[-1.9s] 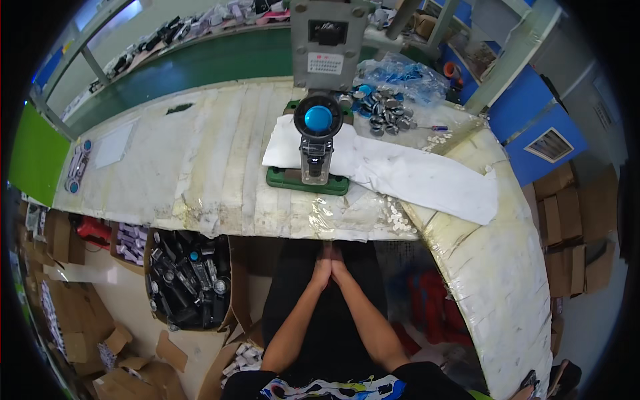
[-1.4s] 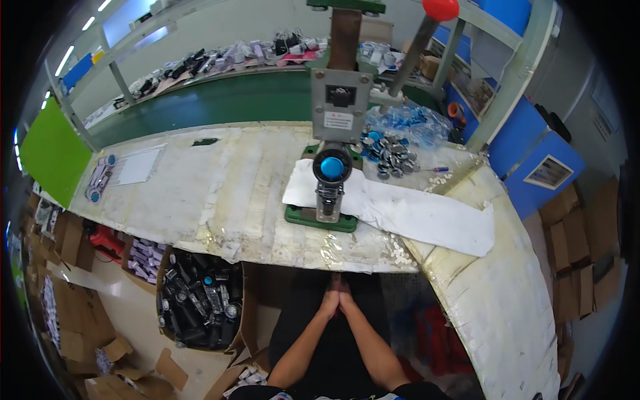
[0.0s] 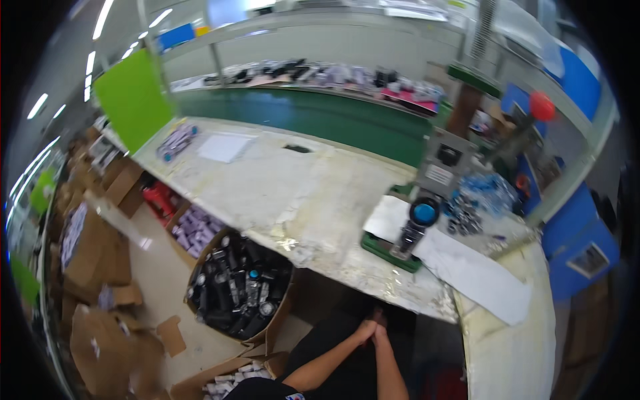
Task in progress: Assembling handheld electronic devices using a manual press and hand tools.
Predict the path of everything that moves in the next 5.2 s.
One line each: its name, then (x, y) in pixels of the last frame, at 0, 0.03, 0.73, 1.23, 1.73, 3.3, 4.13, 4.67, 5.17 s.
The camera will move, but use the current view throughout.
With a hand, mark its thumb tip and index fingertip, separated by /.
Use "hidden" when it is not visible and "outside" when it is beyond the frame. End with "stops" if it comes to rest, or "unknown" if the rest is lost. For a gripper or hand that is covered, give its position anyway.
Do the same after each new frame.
black handheld fan: hidden hidden hidden hidden hidden hidden outside (527, 328) (508, 299)
black handheld fan: hidden hidden hidden hidden hidden hidden hidden (535, 332) (518, 303)
left hand: (378, 311)/(381, 314) (381, 312)/(383, 317) (376, 307)/(380, 310) (372, 306)/(378, 307) (374, 308)/(380, 310) (382, 316)/(382, 312) (383, 322)/(382, 318) (387, 337)/(387, 329) (466, 335)/(472, 328)
right hand: (360, 312)/(353, 313) (364, 313)/(357, 314) (378, 302)/(372, 302) (372, 302)/(365, 304) unknown

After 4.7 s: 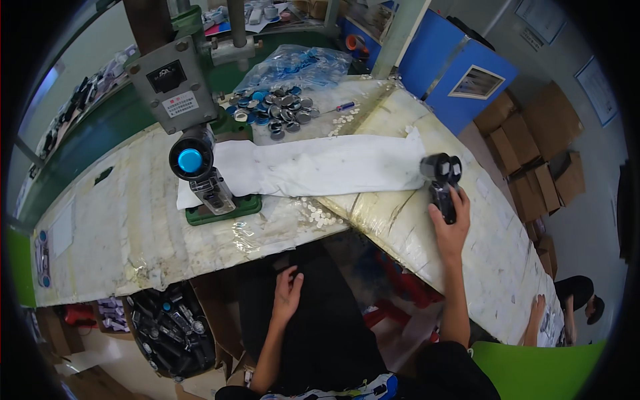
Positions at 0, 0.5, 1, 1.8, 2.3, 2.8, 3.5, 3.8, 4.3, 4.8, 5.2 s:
black handheld fan: (438, 186) (381, 183) (374, 175) (374, 175) (385, 176) (382, 177) (376, 168) (386, 179) (380, 184) (385, 180) (392, 182)
black handheld fan: (452, 184) (402, 175) (401, 167) stops
round blue cap: hidden hidden hidden (391, 148) (381, 153) stops
round blue cap: hidden hidden hidden hidden hidden hidden hidden hidden (293, 111) (346, 97) (411, 149)
left hand: (299, 277)/(294, 268) (364, 239)/(365, 229) (377, 225)/(379, 220) (375, 178)/(358, 141) (375, 178)/(367, 143) (377, 180)/(366, 145) (376, 181)/(365, 148) (380, 177)/(367, 144) (379, 179)/(368, 148) (383, 179)/(365, 143) (401, 176)/(386, 121)
right hand: (430, 210)/(447, 189) (395, 167)/(405, 143) (300, 124)/(305, 113) (394, 158)/(398, 145) (384, 166)/(388, 153) (386, 169)/(387, 160) (387, 178)/(383, 163) (404, 115)/(398, 107) (301, 121)/(301, 114) (350, 102)/(347, 91) (415, 155)/(418, 148)

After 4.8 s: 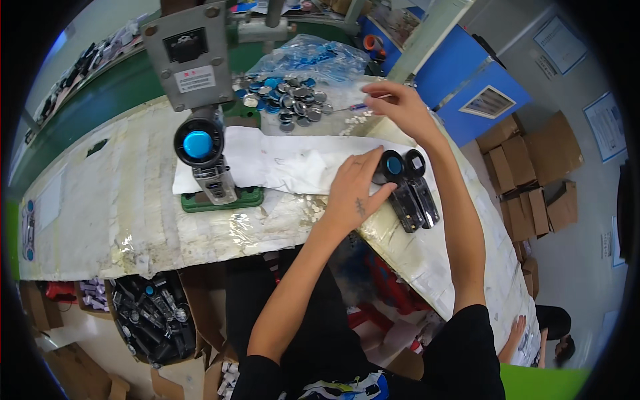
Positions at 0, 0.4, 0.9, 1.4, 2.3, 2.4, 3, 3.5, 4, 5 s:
black handheld fan: (208, 162) (208, 162) (208, 162) (208, 162) (208, 162) (208, 162) (208, 162) (172, 175) (128, 203) (95, 203)
round blue cap: (367, 99) (421, 161) (414, 164) (415, 164) (411, 165) (411, 166) (421, 165) stops
left hand: (392, 187)/(380, 148) (410, 187)/(404, 131) (406, 179)/(408, 138) (405, 179)/(410, 145) (404, 180)/(409, 148) (404, 181)/(408, 148) (246, 203)/(203, 195) (208, 177)/(180, 174) (158, 196)/(134, 200) (126, 202)/(111, 201)
right hand: (370, 105)/(367, 93) (426, 168)/(429, 161) (417, 175)/(421, 168) (419, 175)/(420, 165) (421, 187)/(416, 171) (421, 187)/(416, 171) (426, 181)/(424, 164) (380, 171)/(378, 155) (338, 161)/(334, 147) (437, 193)/(437, 180)

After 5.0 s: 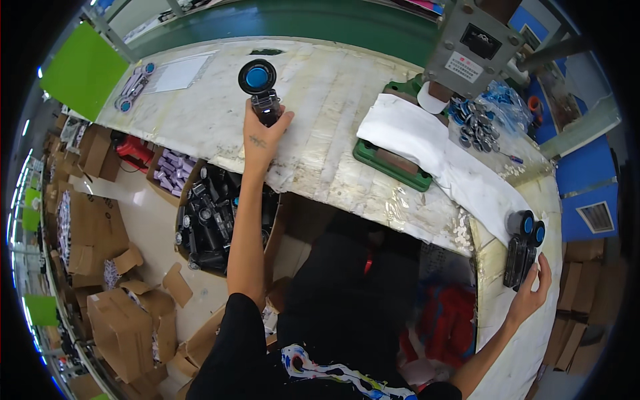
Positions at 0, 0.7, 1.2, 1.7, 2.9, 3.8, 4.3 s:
black handheld fan: (262, 94) (260, 101) (267, 106) (269, 122) (275, 103) (285, 108) (305, 111)
left hand: (291, 113)/(273, 103) (290, 121)/(275, 109) (297, 127)/(285, 115) (270, 147)/(256, 123) (289, 106)/(271, 98) (293, 94)/(269, 93) (320, 126)/(298, 84)
right hand: (537, 267)/(542, 257) (533, 274)/(539, 265) (528, 275)/(533, 266) (518, 273)/(527, 264) unknown

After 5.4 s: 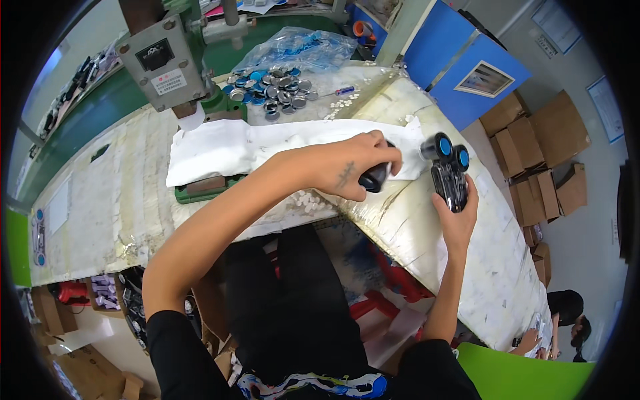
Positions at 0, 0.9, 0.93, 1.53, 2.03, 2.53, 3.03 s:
black handheld fan: (444, 172) (446, 190) (447, 192) (447, 191) (447, 190) (350, 183) (287, 119)
black handheld fan: (459, 177) (463, 194) (464, 195) (463, 195) (462, 194) (389, 183) (313, 138)
round blue cap: (444, 146) (448, 168) (449, 169) (448, 169) (447, 167) (356, 153) hidden
round blue cap: (463, 157) (466, 177) (467, 179) (465, 179) (465, 177) (394, 148) (302, 117)
left hand: (359, 190)/(389, 172) (366, 166)/(391, 145) (367, 168)/(392, 145) (358, 173)/(386, 127) (368, 179)/(380, 140) (366, 227)/(349, 177) (297, 146)/(274, 131)
right hand: (437, 197)/(465, 177) (440, 213)/(473, 195) (440, 214)/(473, 196) (441, 214)/(471, 196) (440, 214)/(468, 195) (353, 228)/(399, 178) (291, 176)/(314, 137)

